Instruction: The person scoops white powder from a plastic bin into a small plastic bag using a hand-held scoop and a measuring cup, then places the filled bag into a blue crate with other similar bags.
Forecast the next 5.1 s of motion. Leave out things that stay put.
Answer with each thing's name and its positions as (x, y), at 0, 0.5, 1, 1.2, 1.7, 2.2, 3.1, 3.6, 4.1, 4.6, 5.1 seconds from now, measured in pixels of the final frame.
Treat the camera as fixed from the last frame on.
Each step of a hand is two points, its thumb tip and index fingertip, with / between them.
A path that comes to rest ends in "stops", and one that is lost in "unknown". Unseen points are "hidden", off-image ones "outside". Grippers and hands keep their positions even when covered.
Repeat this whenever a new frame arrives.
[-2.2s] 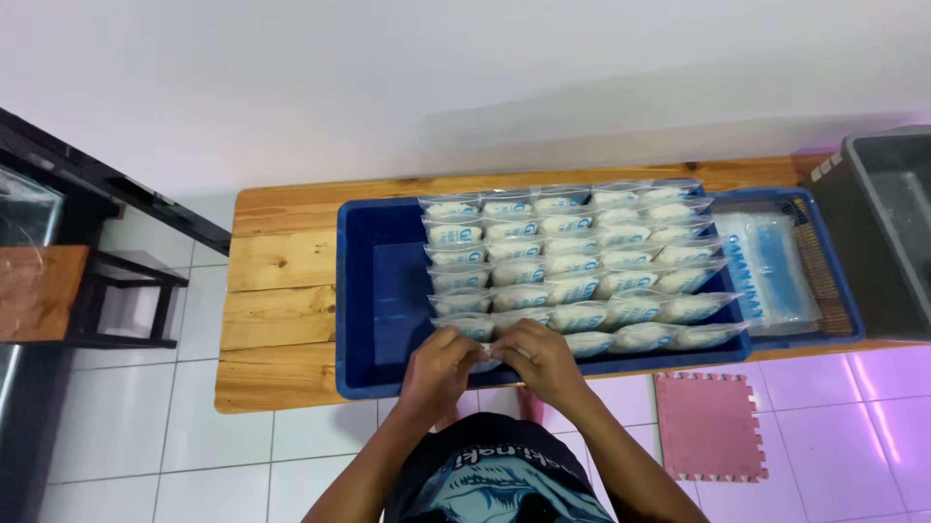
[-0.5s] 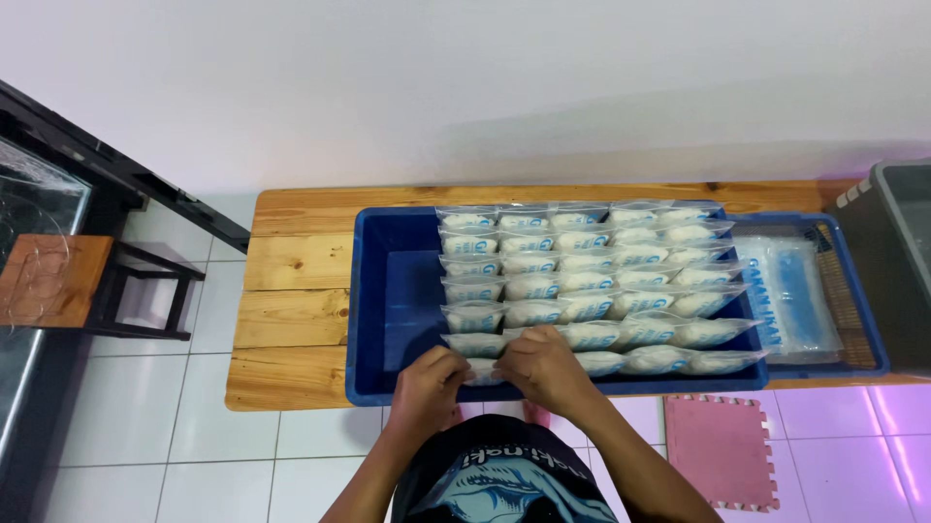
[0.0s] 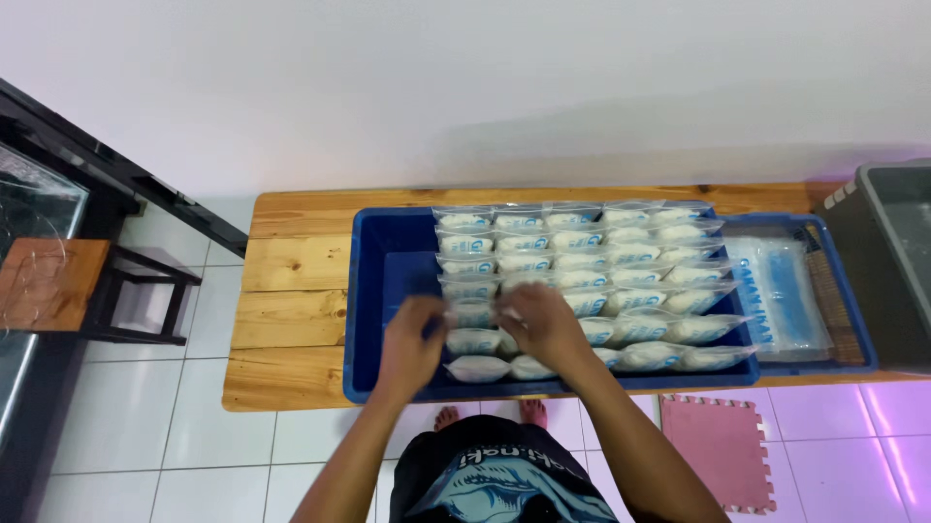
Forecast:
left hand: (447, 323)/(447, 309) (458, 314)/(452, 302) (451, 281)/(444, 282) (441, 269)/(437, 253) (438, 270)/(433, 252) (446, 335)/(447, 330) (447, 279)/(466, 320) (450, 282)/(471, 317) (497, 305)/(484, 270) (678, 320)/(677, 287) (781, 354)/(776, 329)
right hand: (494, 319)/(498, 308) (488, 306)/(494, 302) (489, 277)/(498, 277) (493, 268)/(497, 256) (495, 264)/(496, 256) (492, 337)/(501, 334) (491, 331)/(496, 322) (490, 320)/(495, 316) (591, 319)/(590, 291) (760, 330)/(735, 273) (842, 292)/(785, 286)

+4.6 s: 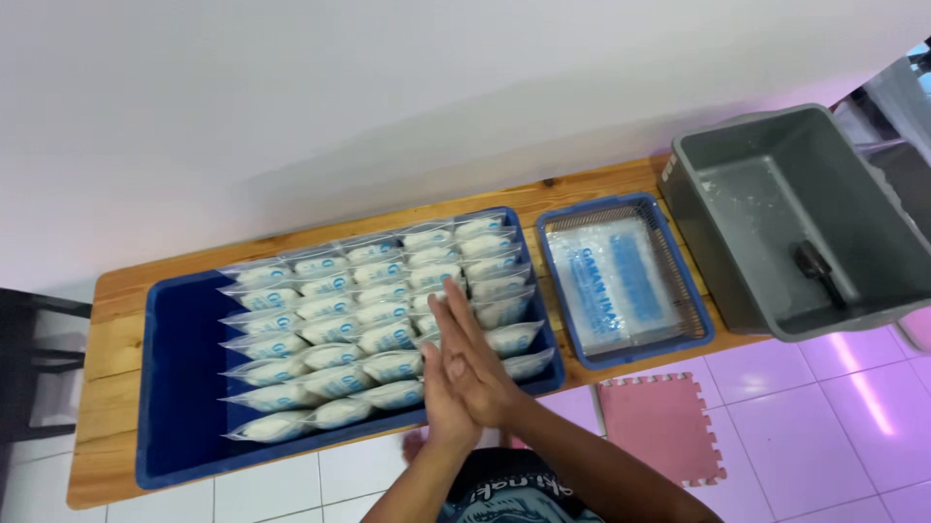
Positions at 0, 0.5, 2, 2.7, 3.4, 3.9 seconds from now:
clear plastic bag with blue print: hidden hidden (625, 279) (675, 265) (890, 226) outside
left hand: (428, 348)/(448, 308) (497, 373)/(517, 341) (624, 312)/(623, 312) (667, 255)/(646, 229) (907, 249)/(852, 189) outside/(916, 193)
right hand: (461, 355)/(444, 297) (586, 288)/(555, 286) (645, 294)/(647, 294) (718, 314)/(706, 308) outside/(928, 229) outside

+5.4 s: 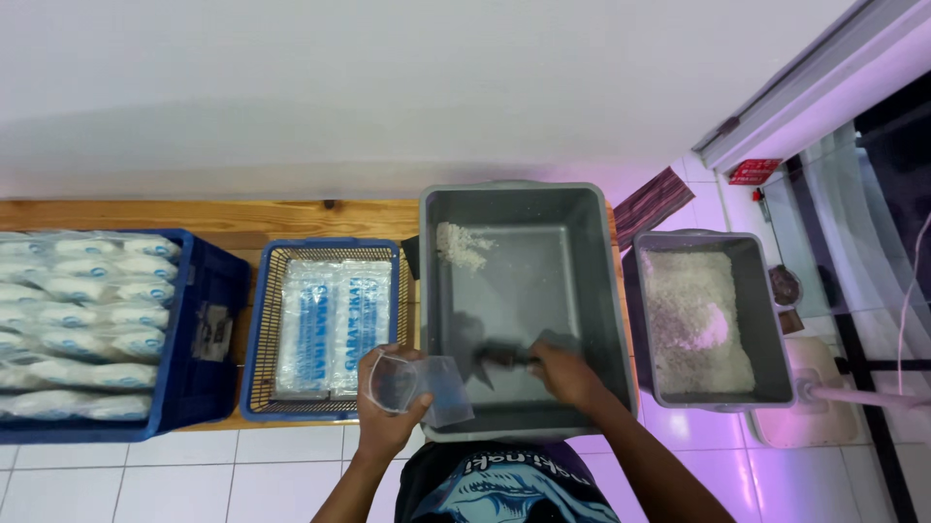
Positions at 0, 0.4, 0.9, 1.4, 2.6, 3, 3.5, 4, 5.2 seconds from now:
clear plastic bag with blue print: (420, 388) (417, 400) (424, 399) (426, 390) (416, 415) (418, 416) (437, 404) (441, 395) (441, 385)
metal scoop with black handle: (508, 356) (466, 318) (482, 345) (518, 378) (458, 256) (486, 263) (511, 241) (556, 282) (513, 255)
left hand: (429, 393)/(395, 348) (425, 405)/(388, 361) (430, 403)/(392, 360) (433, 392)/(395, 352) (424, 418)/(384, 380) (422, 421)/(383, 384) (447, 409)/(410, 367) (447, 397)/(413, 358) (447, 389)/(418, 347)
right hand: (531, 369)/(534, 364) (491, 316)/(492, 315) (501, 330)/(499, 331) (533, 363)/(532, 359) (473, 257)/(479, 250) (502, 262)/(505, 254) (528, 245)/(532, 240) (555, 300)/(560, 285) (513, 274)/(513, 260)

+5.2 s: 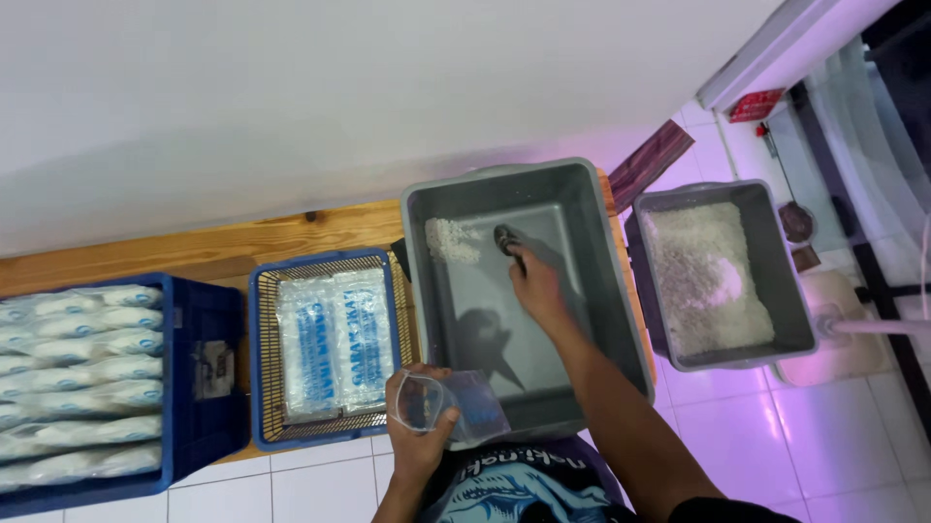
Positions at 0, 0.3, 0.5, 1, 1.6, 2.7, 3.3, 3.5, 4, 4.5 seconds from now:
clear plastic bag with blue print: (448, 404) (448, 397) (447, 394) (449, 404) (449, 408) (449, 375) (449, 306) stops
metal scoop with black handle: (509, 243) (556, 348) (553, 342) (503, 247) (468, 237) (458, 250) (476, 258) (487, 256) (539, 251) (566, 272)
left hand: (455, 409)/(420, 366) (452, 400)/(421, 360) (452, 397)/(421, 355) (460, 408)/(423, 368) (467, 412)/(426, 375) (475, 378)/(436, 341) (472, 312)/(444, 288) (470, 312)/(439, 286) (470, 303)/(429, 278) (470, 303)/(432, 281)
right hand: (512, 263)/(510, 248) (540, 366)/(561, 364) (545, 348)/(559, 365) (510, 269)/(512, 258) (491, 245)/(491, 240) (484, 242)/(478, 237) (495, 248)/(488, 232) (504, 246)/(502, 233) (569, 266)/(567, 255) (593, 292)/(592, 280)

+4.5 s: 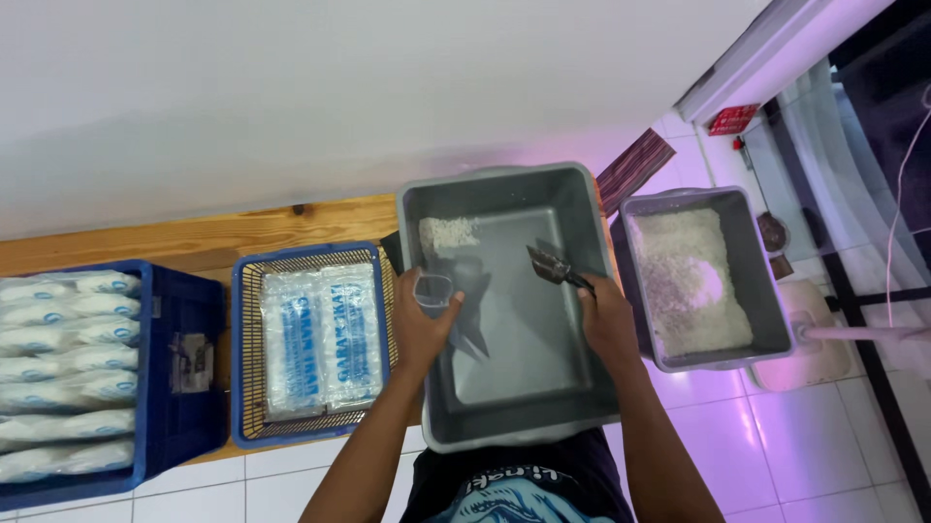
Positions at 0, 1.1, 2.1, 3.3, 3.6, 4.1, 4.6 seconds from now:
clear plastic bag with blue print: (438, 296) (458, 321) (467, 325) stops
metal scoop with black handle: (556, 269) (452, 253) (526, 275) (494, 294) (457, 286) (451, 245) (465, 246)
large gray plastic bin: (512, 305) (528, 318) stops
left hand: (461, 296)/(423, 274) (481, 331)/(449, 299) (490, 337)/(458, 299) stops
right hand: (582, 289)/(581, 277) (470, 271)/(472, 270) (566, 266)/(569, 281) (515, 300)/(521, 298) (472, 292)/(475, 308) (467, 247)/(471, 256) (488, 254)/(486, 254)

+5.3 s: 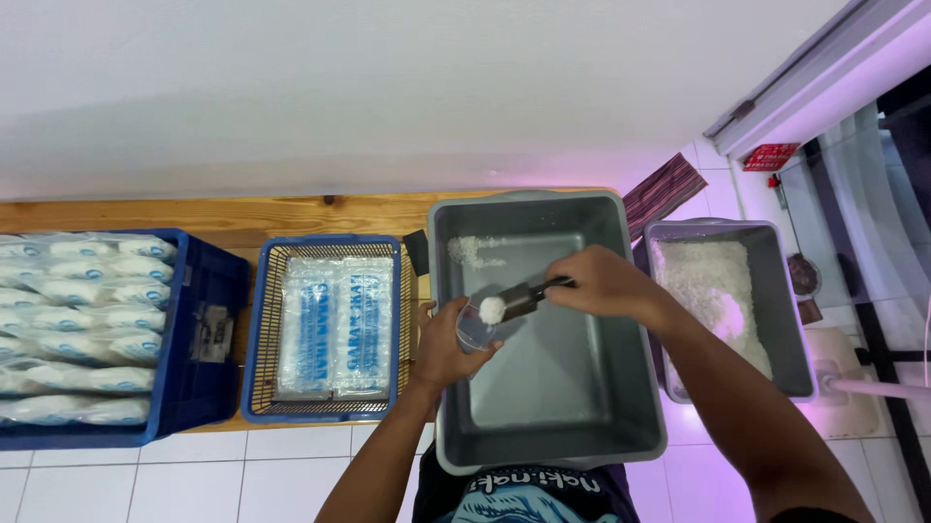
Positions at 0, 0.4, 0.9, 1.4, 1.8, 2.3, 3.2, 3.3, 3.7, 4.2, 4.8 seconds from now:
metal scoop with black handle: (516, 301) (486, 317) (543, 256) (484, 255) (460, 256) (470, 247) (493, 307) (482, 315) (505, 282) (503, 271) (475, 264)
right hand: (552, 289)/(541, 284) (495, 322)/(528, 315) (568, 268)/(572, 268) (500, 273)/(503, 273) (470, 268)/(476, 271) (494, 258)/(493, 262) (512, 293)/(535, 303) (500, 308)/(527, 313) (538, 282)/(548, 282) (512, 296)/(521, 290) (488, 284)/(496, 273)

